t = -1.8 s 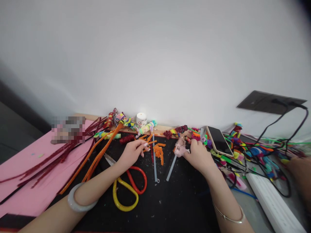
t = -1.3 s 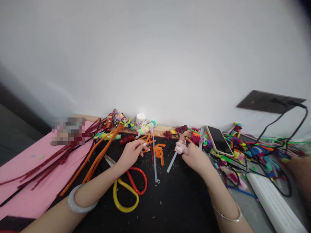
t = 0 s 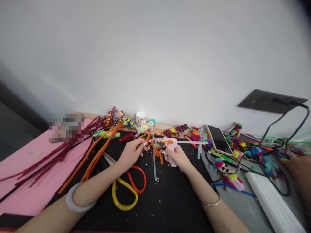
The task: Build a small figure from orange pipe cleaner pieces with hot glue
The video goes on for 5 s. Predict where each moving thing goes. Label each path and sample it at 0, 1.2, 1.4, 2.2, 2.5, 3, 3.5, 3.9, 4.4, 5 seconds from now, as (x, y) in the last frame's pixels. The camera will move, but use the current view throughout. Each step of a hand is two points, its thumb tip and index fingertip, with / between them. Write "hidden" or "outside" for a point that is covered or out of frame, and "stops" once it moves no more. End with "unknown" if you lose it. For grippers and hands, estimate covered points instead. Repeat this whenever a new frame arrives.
right hand: (164, 149)/(164, 154) (163, 148)/(164, 154) (163, 148)/(164, 153) (164, 147)/(167, 156) (164, 146)/(168, 156) (165, 145)/(167, 155) (165, 145)/(168, 155) (165, 145)/(168, 154) stops

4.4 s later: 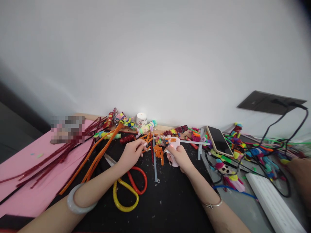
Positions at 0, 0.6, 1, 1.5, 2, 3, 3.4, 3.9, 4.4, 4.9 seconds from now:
pale pink hot glue gun: (173, 142) (175, 142) (176, 141) (173, 148) (171, 149) (175, 149) stops
short orange pipe cleaner piece: (150, 140) (150, 141) (150, 141) (150, 141) (152, 144) (158, 152) (158, 152) (158, 154) (157, 156) (157, 158)
left hand: (146, 143)/(147, 149) (146, 144)/(147, 149) (147, 144)/(147, 149) (147, 144)/(147, 149) (150, 147)/(150, 154) (154, 153)/(154, 160) (154, 155)/(154, 162) (154, 153)/(154, 158) (154, 156)/(154, 161) (155, 158)/(155, 164)
right hand: (167, 145)/(167, 153) (168, 144)/(167, 153) (175, 145)/(175, 142) (183, 155)/(178, 146) (175, 146)/(173, 145) (162, 154)/(160, 158) (162, 155)/(162, 156) (163, 156)/(163, 158) (163, 159)/(162, 160) (163, 160)/(161, 162)

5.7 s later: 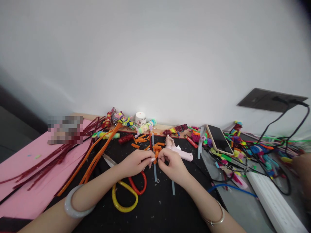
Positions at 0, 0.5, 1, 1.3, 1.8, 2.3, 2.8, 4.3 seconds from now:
right hand: (161, 160)/(160, 162) (161, 161)/(160, 163) (159, 162)/(157, 163) (159, 162)/(157, 162) (159, 161)/(157, 162) (158, 161)/(157, 162) (158, 160)/(156, 161) (158, 158)/(155, 159)

